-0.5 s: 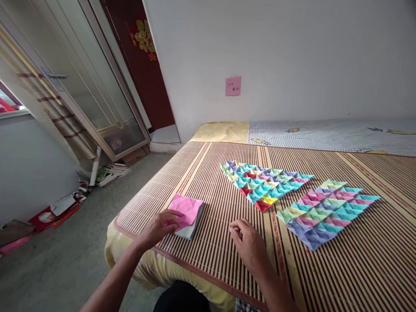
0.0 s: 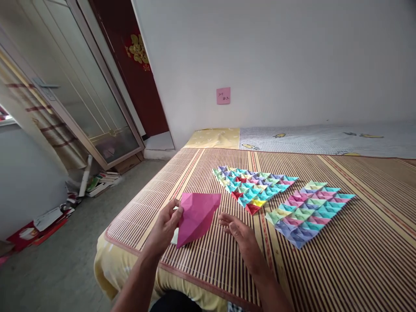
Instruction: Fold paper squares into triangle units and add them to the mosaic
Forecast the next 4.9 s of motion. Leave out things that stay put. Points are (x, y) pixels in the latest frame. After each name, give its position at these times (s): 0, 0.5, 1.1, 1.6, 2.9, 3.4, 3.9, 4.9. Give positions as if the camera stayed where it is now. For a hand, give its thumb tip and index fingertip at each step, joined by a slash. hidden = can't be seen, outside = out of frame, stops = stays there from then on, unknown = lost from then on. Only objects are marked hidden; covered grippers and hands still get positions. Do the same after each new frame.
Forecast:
pink paper square: (196, 216) (229, 221) (227, 220) (229, 227) (193, 218) (157, 259) outside outside
left hand: (184, 206)/(184, 213) (221, 219)/(218, 218) (211, 212)/(209, 216) (212, 214)/(216, 208) (184, 209)/(187, 230) unknown
right hand: (229, 221)/(220, 217) (237, 217)/(233, 215) (239, 218)/(235, 217) (243, 222)/(242, 218) (198, 226)/(203, 231) unknown

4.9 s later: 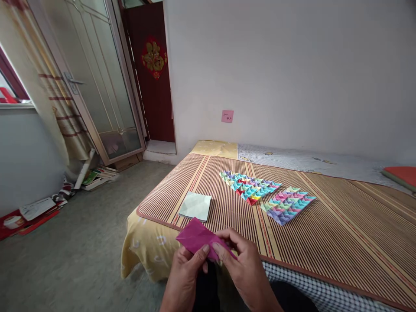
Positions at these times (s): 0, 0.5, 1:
pink paper square: (203, 240) (215, 260) (212, 249)
left hand: (211, 243)/(208, 257) (208, 253)/(209, 248) (211, 254)/(203, 241)
right hand: (213, 241)/(212, 245) (221, 246)/(216, 254) (222, 252)/(217, 235)

